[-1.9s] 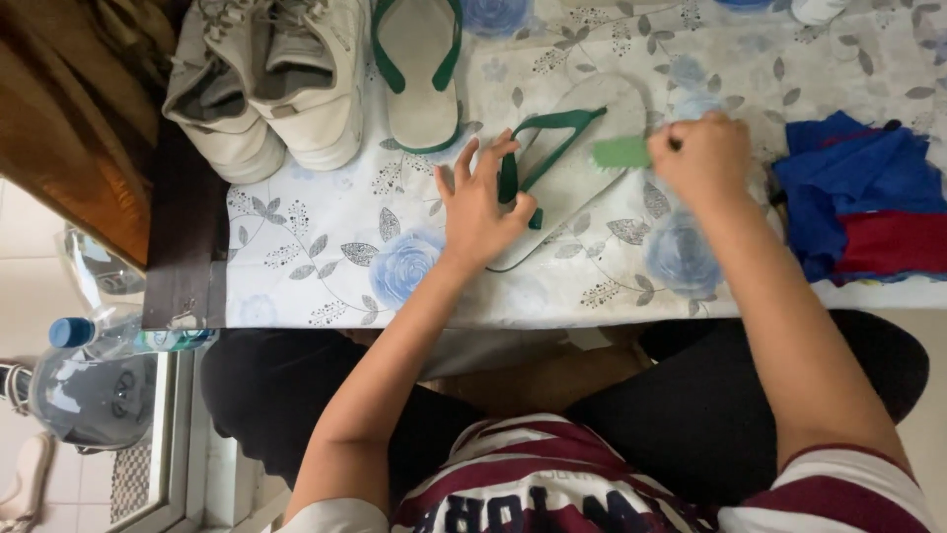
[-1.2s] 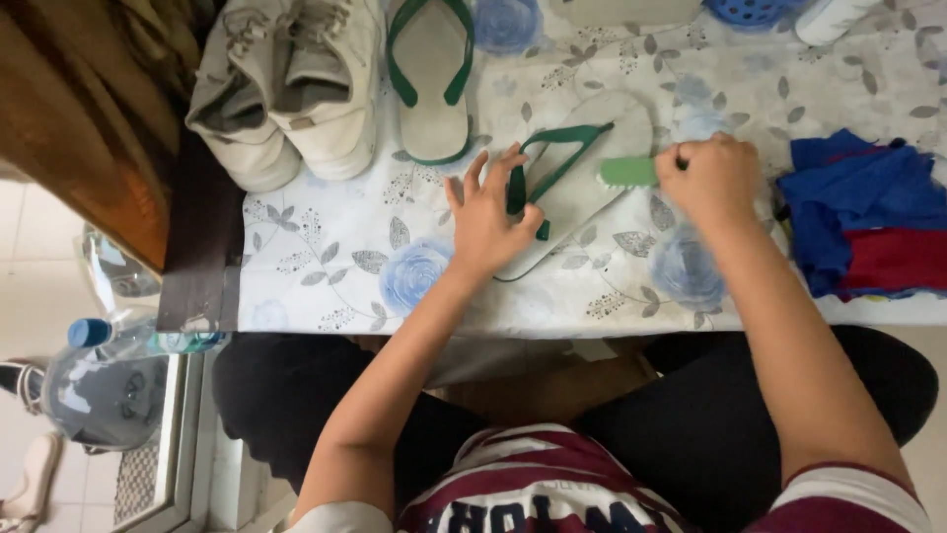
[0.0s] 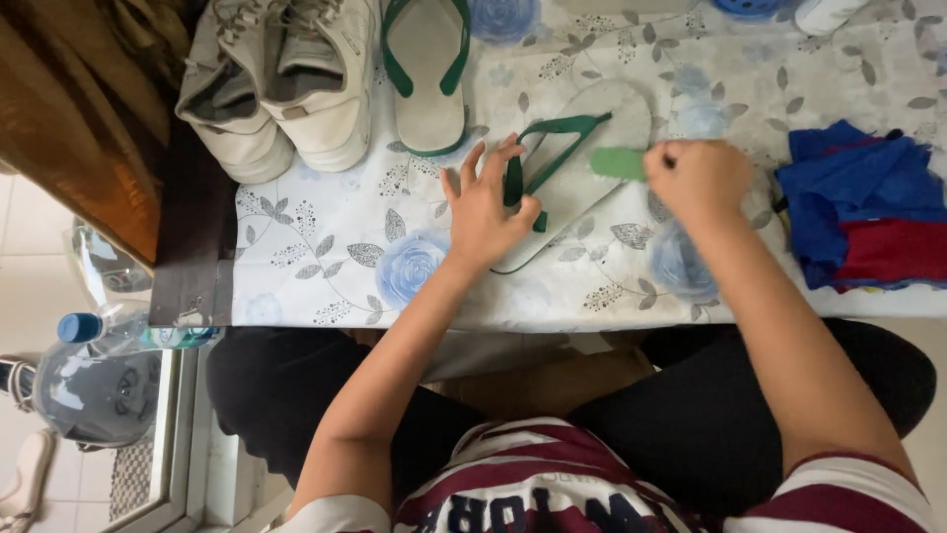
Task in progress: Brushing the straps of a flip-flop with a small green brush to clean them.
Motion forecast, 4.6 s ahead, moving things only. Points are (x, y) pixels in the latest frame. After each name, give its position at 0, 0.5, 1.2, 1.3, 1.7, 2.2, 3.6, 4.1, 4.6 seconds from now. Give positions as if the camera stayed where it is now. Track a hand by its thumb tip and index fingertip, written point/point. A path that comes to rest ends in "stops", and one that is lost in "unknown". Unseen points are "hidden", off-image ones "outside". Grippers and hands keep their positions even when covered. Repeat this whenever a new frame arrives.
small green brush: (624, 163) (578, 208) (576, 212) (597, 199) (615, 189) (636, 167) (588, 188) (609, 163) (576, 204)
right hand: (659, 152)/(671, 185) (615, 189)/(632, 217) (609, 193)/(624, 223) (632, 183)/(646, 209) (647, 158)/(660, 196) (648, 139)/(679, 167) (620, 163)/(637, 197) (638, 152)/(658, 186) (607, 189)/(626, 224)

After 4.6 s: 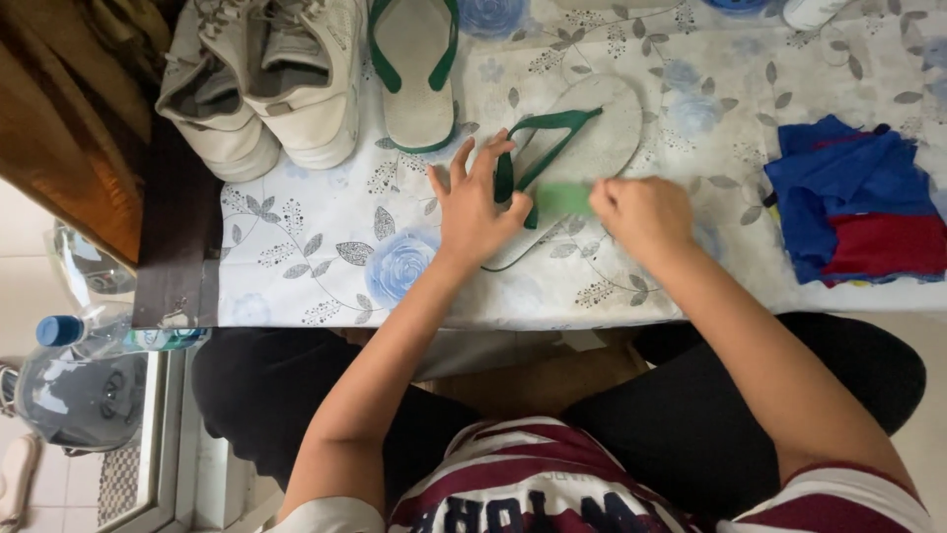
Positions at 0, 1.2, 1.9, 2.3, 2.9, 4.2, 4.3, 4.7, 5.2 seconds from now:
small green brush: (570, 198) (566, 212) (579, 192) (571, 209) (595, 159) (568, 187) (566, 200) (575, 200) (615, 160)
right hand: (601, 184)/(620, 219) (591, 203)/(616, 233) (602, 180)/(628, 210) (594, 189)/(620, 228) (625, 145)/(644, 185) (600, 187)/(621, 207) (592, 190)/(604, 219) (602, 179)/(624, 215) (646, 146)/(665, 181)

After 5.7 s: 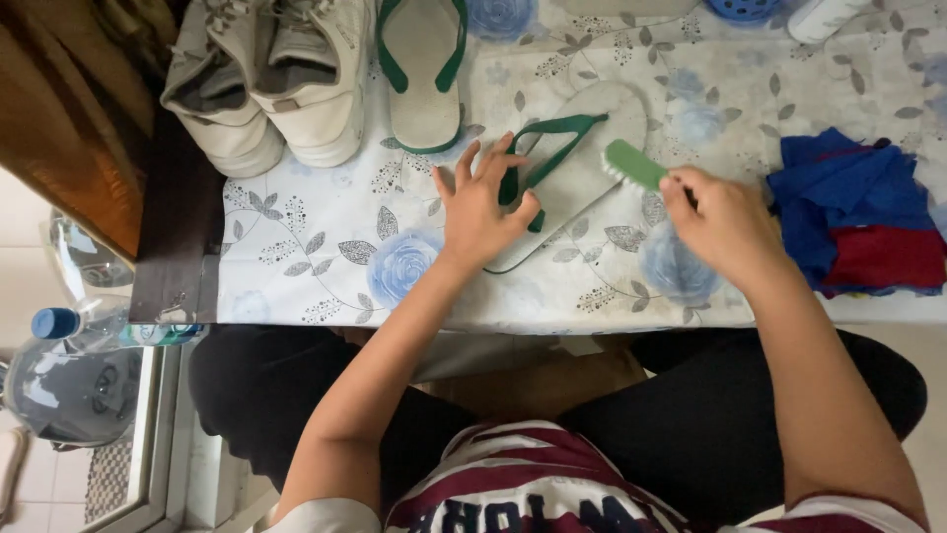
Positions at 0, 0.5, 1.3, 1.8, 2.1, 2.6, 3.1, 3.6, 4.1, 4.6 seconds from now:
small green brush: (639, 167) (593, 180) (573, 217) (605, 182) (575, 209) (618, 168) (569, 186) (574, 204) (600, 172) (565, 215)
left hand: (532, 201)/(522, 166) (525, 195)/(527, 181) (530, 196)/(528, 184) (527, 194)/(523, 184) (534, 192)/(519, 193) stops
right hand: (670, 185)/(670, 186) (613, 222)/(606, 208) (592, 250)/(588, 250) (626, 224)/(628, 223) (599, 243)/(589, 234) (631, 208)/(629, 186) (586, 232)/(575, 208) (600, 242)/(586, 228) (617, 211)/(604, 186) (581, 254)/(570, 226)

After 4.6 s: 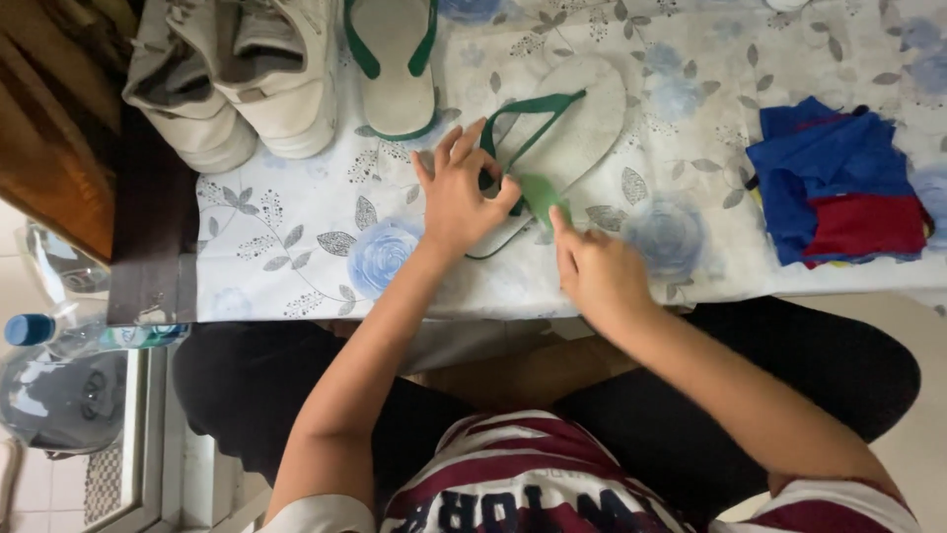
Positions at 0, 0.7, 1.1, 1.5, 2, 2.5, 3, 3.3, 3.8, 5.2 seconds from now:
small green brush: (545, 201) (539, 203) (537, 213) (541, 217) (550, 166) (591, 136) (543, 206) (578, 164) (544, 209) (560, 178)
right hand: (562, 240)/(550, 212) (539, 272)/(550, 213) (533, 288)/(545, 225) (536, 300)/(550, 231) (549, 238)/(560, 178) (568, 212)/(596, 150) (543, 271)/(548, 217) (567, 228)/(581, 177) (549, 266)/(551, 220) (568, 232)/(562, 192)

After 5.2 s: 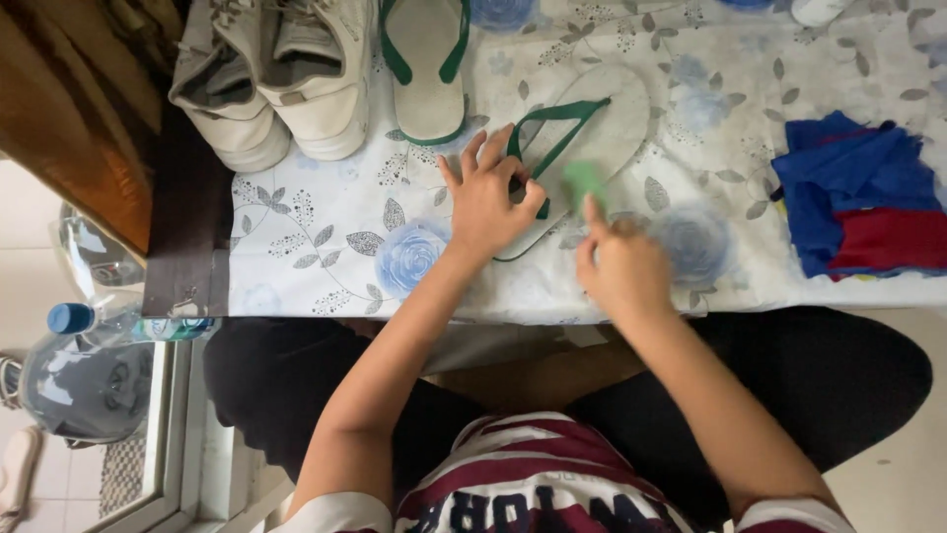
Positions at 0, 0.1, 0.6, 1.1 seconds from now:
small green brush: (586, 185) (569, 199) (620, 154) (610, 154)
right hand: (592, 238)/(587, 199) (589, 248)/(575, 210) (627, 198)/(623, 173) (620, 193)/(614, 180)

